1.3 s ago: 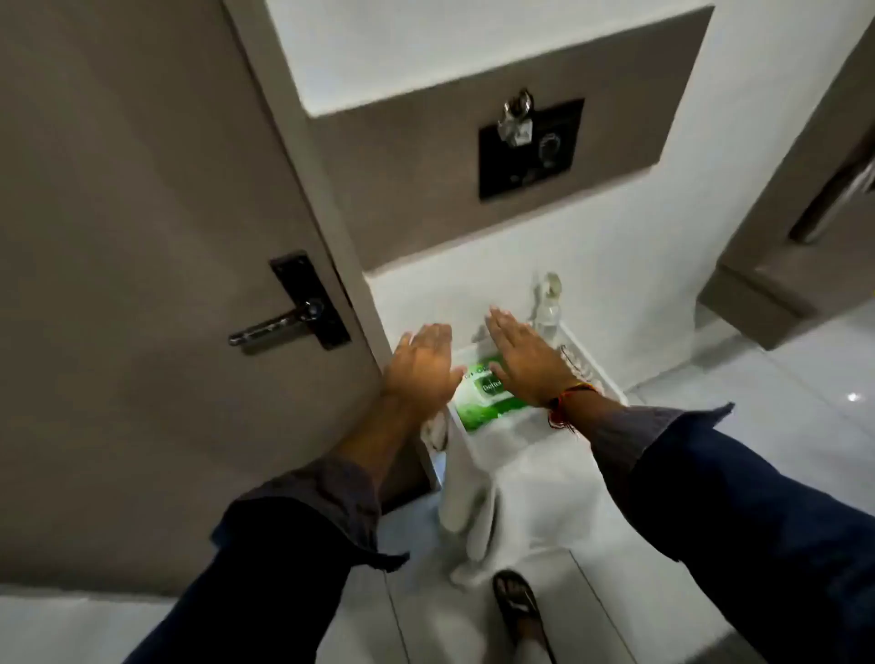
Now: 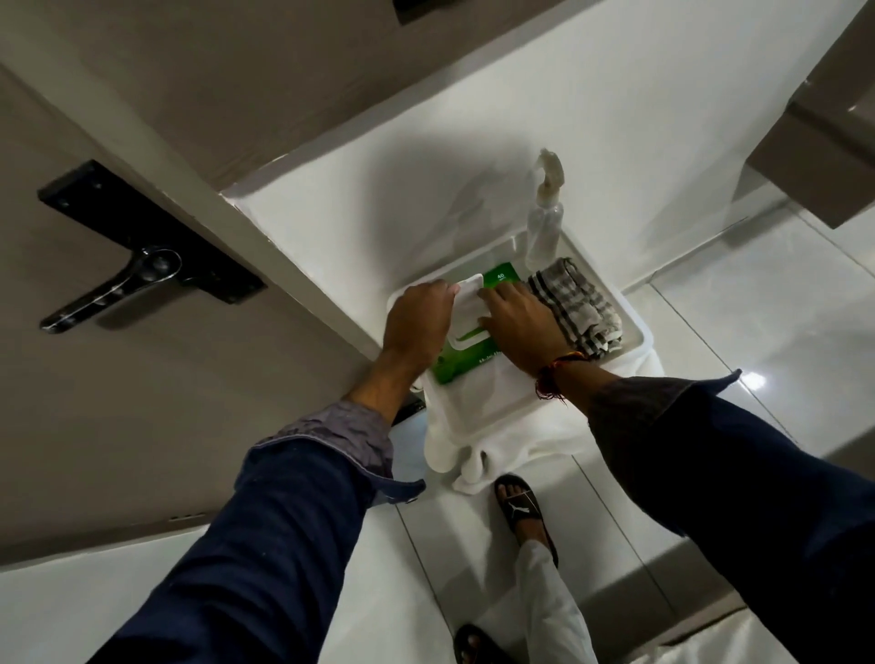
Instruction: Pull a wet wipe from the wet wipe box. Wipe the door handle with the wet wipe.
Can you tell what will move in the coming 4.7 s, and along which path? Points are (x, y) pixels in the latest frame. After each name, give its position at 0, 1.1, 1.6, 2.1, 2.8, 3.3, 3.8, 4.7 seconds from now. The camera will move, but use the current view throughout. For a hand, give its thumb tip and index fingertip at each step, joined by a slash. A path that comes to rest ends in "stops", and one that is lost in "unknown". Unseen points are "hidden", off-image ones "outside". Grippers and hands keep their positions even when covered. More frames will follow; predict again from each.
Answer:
white wet wipe: hidden (495, 373) (446, 343) (169, 317) (138, 296) (153, 281) (98, 306) (32, 313)
green wet wipe pack with flip lid: (473, 326) (466, 317) (455, 334) stops
left hand: (452, 277)/(447, 301) (461, 347)/(466, 328) (427, 312)/(416, 341) (94, 323)/(100, 314) (167, 352)/(134, 286) (167, 337)/(149, 271) (190, 332)/(87, 304) (95, 284)/(39, 325)
right hand: (482, 317)/(485, 292) (513, 358)/(501, 359) (472, 336)/(470, 341) (199, 301)/(187, 273) (202, 214)/(129, 144) (173, 169)/(27, 31) (163, 173)/(17, 35) (173, 179)/(28, 43)

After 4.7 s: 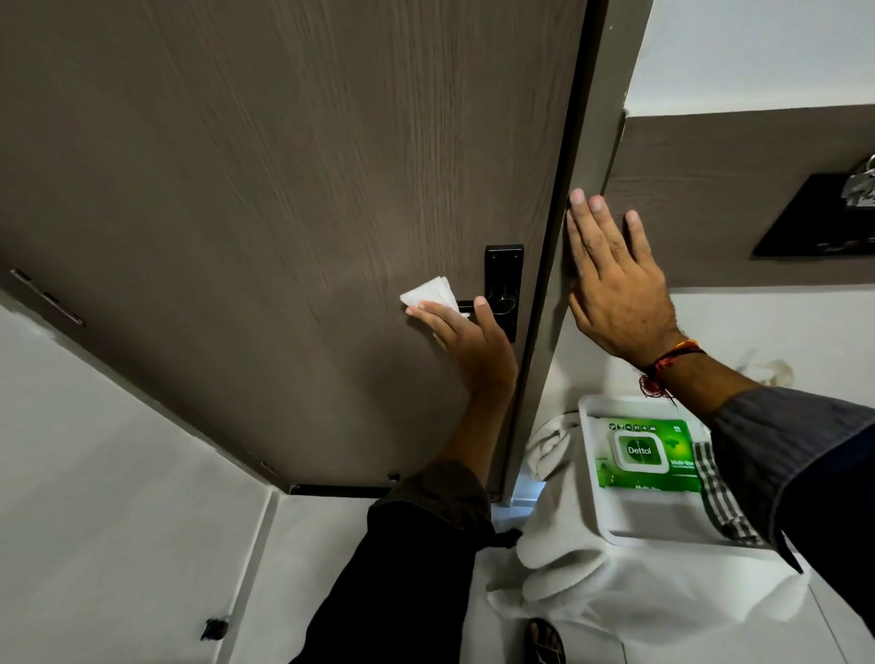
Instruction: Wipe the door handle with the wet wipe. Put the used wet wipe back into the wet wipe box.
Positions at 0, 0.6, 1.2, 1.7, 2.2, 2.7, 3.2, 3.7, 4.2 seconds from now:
white wet wipe: (433, 300) (459, 310) (461, 314) (508, 291) (456, 305) (483, 314) (470, 318) (607, 421) (649, 501)
left hand: (478, 303)/(425, 306) (487, 360)/(464, 313) (432, 344)/(464, 311) (486, 321)/(515, 282) (447, 353)/(457, 296) (450, 345)/(485, 319) (422, 354)/(472, 319) (582, 409)/(566, 396) (621, 479)/(622, 464)
right hand: (571, 277)/(579, 206) (576, 275)/(579, 208) (565, 268)/(579, 210) (562, 269)/(579, 210) (564, 266)/(580, 210) (585, 277)/(563, 232) (497, 325)/(500, 330) (627, 430)/(637, 435) (665, 508)/(679, 519)

